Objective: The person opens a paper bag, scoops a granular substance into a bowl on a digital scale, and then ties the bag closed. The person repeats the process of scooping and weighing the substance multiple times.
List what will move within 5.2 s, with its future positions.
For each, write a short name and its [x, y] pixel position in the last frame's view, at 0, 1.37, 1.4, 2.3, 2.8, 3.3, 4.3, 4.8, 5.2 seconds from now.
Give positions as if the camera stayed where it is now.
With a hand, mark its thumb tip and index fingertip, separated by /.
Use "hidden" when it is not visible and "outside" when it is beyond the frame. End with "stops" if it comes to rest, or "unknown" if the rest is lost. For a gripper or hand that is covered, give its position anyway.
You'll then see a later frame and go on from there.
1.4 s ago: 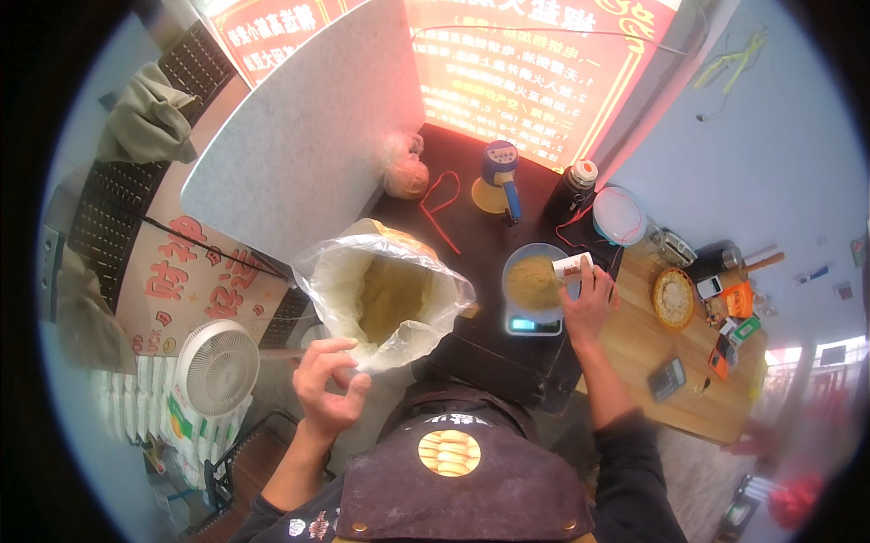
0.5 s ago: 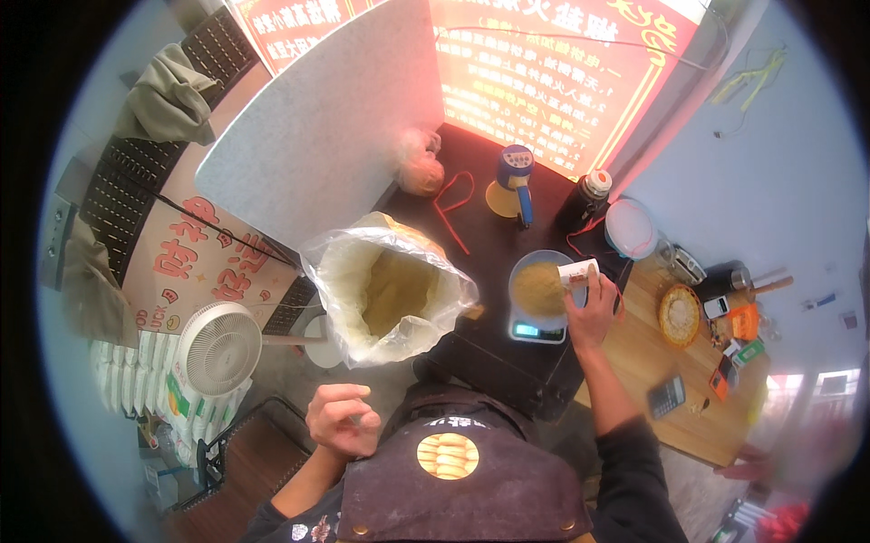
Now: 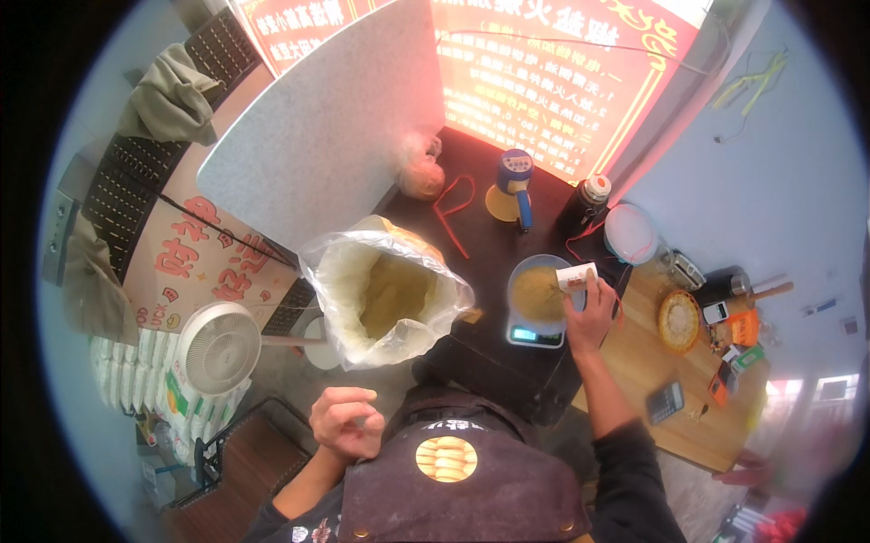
white paper cup: [576, 277] [574, 280] [574, 280] [567, 281] [575, 279] [592, 280] [404, 276] [585, 264] [600, 291]
left hand: [374, 408]/[367, 407] [390, 409]/[382, 407] [390, 409]/[383, 407] [400, 416]/[389, 415] [400, 418]/[391, 417] [395, 415]/[388, 414] [326, 346]/[305, 320] [342, 357]/[329, 324] [342, 356]/[328, 323]
right hand: [571, 297]/[590, 271] [574, 298]/[585, 274] [573, 298]/[585, 274] [567, 298]/[571, 276] [572, 297]/[582, 272] [580, 292]/[604, 271] [422, 308]/[424, 269] [564, 283]/[615, 271] [586, 296]/[621, 290]

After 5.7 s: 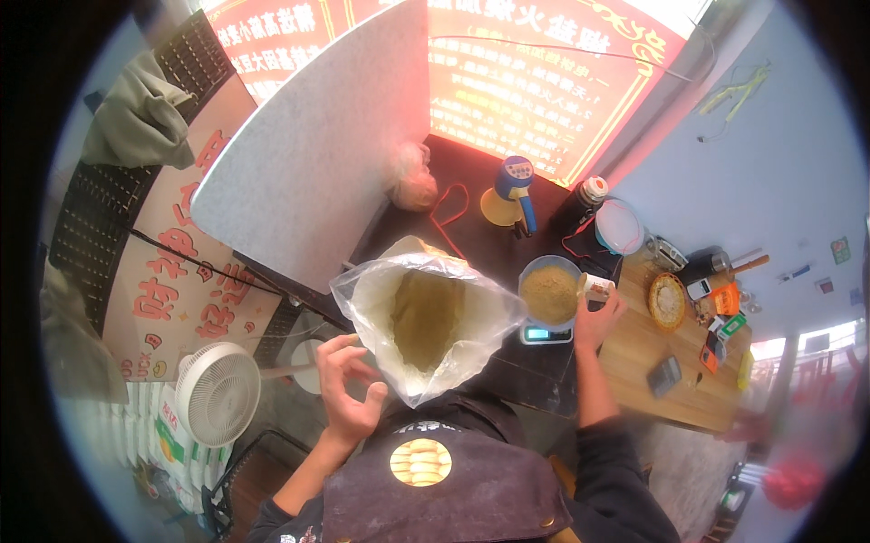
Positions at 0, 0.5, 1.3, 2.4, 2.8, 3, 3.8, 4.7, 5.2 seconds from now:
brown paper bag with clear plastic liner: [427, 318] [427, 318] [427, 318] [427, 318] [427, 318] [407, 317] [424, 332] [430, 318] [420, 315]
white paper cup: [595, 288] [584, 287] [592, 289] [616, 288] [551, 292] [433, 310] hidden hidden hidden
left hand: [379, 382]/[359, 349] [378, 377]/[358, 342] [376, 375]/[358, 339] [366, 362]/[346, 325] [362, 341]/[338, 295] [371, 344]/[346, 281] [424, 292]/[427, 288] [415, 267]/[420, 278] [405, 279]/[408, 274]
right hand: [583, 296]/[611, 284] [569, 296]/[596, 286] [579, 301]/[604, 283] [608, 290]/[637, 285] [525, 323]/[600, 275] [452, 347]/[482, 300] [445, 281]/[443, 283] [400, 348]/[413, 290] [412, 294]/[404, 278]

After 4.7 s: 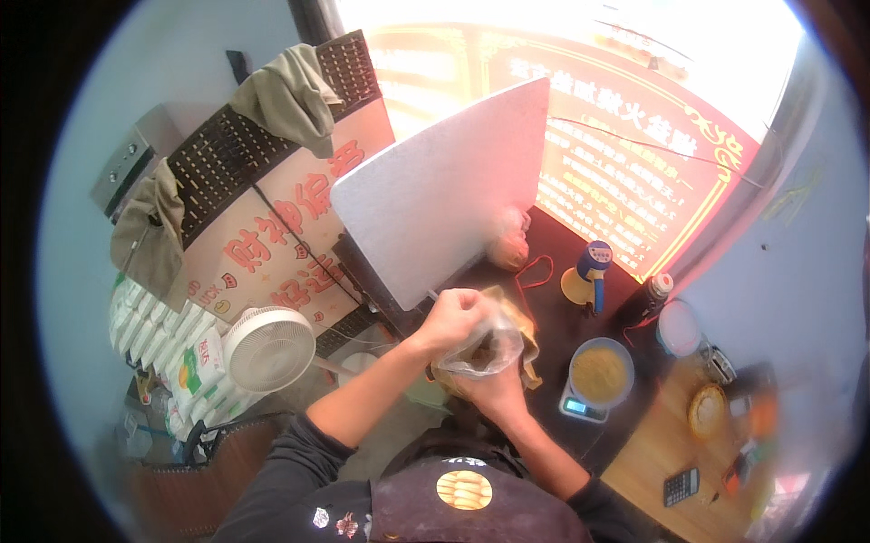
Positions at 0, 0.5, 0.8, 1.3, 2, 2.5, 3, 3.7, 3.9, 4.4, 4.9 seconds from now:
red string: [533, 277] [533, 277] [533, 277] [533, 277] [533, 277] [533, 271] [466, 281] [466, 302] [474, 319] [482, 331] [466, 335]
left hand: [492, 305]/[492, 316] [480, 313]/[483, 311] [483, 359]/[483, 319] [506, 361]/[513, 342] [484, 325]/[481, 350] [472, 319]/[474, 346] [480, 315]/[488, 335] [471, 311]/[498, 324] [466, 306]/[490, 318] [475, 300]/[485, 311] [481, 309]/[484, 322]
right hand: [455, 366]/[483, 324] [481, 330]/[478, 316] [493, 340]/[484, 328] [467, 317]/[461, 308] [521, 280]/[502, 277] [512, 277]/[514, 281] [471, 309]/[474, 312] [508, 324]/[511, 333] [497, 347]/[501, 352] [496, 392]/[501, 393] [464, 389]/[462, 384]

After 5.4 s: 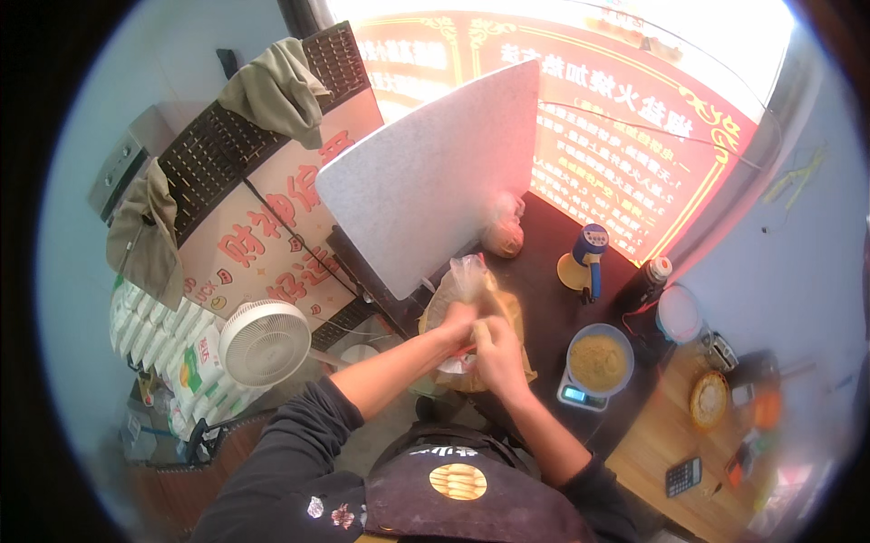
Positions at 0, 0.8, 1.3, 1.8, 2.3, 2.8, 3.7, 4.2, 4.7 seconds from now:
brown paper bag with clear plastic liner: [473, 326] [483, 332] [476, 338] [487, 341] [481, 353] [488, 334] [494, 332] [491, 344] [484, 348]
red string: [465, 349] [426, 313] [455, 322] [486, 330] [520, 339] [532, 286] [421, 313] [408, 324] [493, 266]
left hand: [484, 296]/[490, 310] [494, 320]/[490, 324] [512, 340]/[508, 336] [521, 354]/[520, 342] [500, 366]/[498, 355] [486, 298]/[488, 310] [520, 320]/[510, 310] [525, 337]/[516, 321] [502, 342]/[501, 333]
right hand: [478, 329]/[476, 338] [415, 332]/[419, 320] [420, 412]/[400, 380] [452, 340]/[452, 339] [481, 296]/[498, 310] [526, 313]/[516, 334] [400, 410]/[382, 390] [448, 321]/[453, 318] [503, 280]/[517, 300]

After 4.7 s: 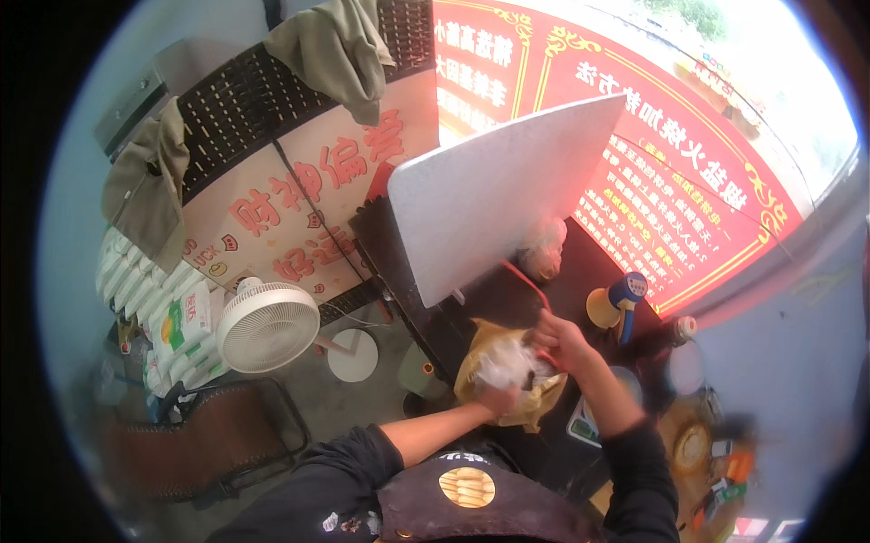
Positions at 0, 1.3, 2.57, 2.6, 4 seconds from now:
red string: [538, 296] [469, 343] [560, 365] [566, 367] hidden
left hand: [529, 372]/[529, 362] [541, 370]/[543, 354] [532, 385]/[534, 375] [532, 382]/[534, 372] [505, 328]/[502, 333]
right hand: [543, 311]/[556, 335] [436, 449]/[420, 432] [579, 347]/[574, 344] [586, 352]/[581, 350] [510, 373]/[526, 355]

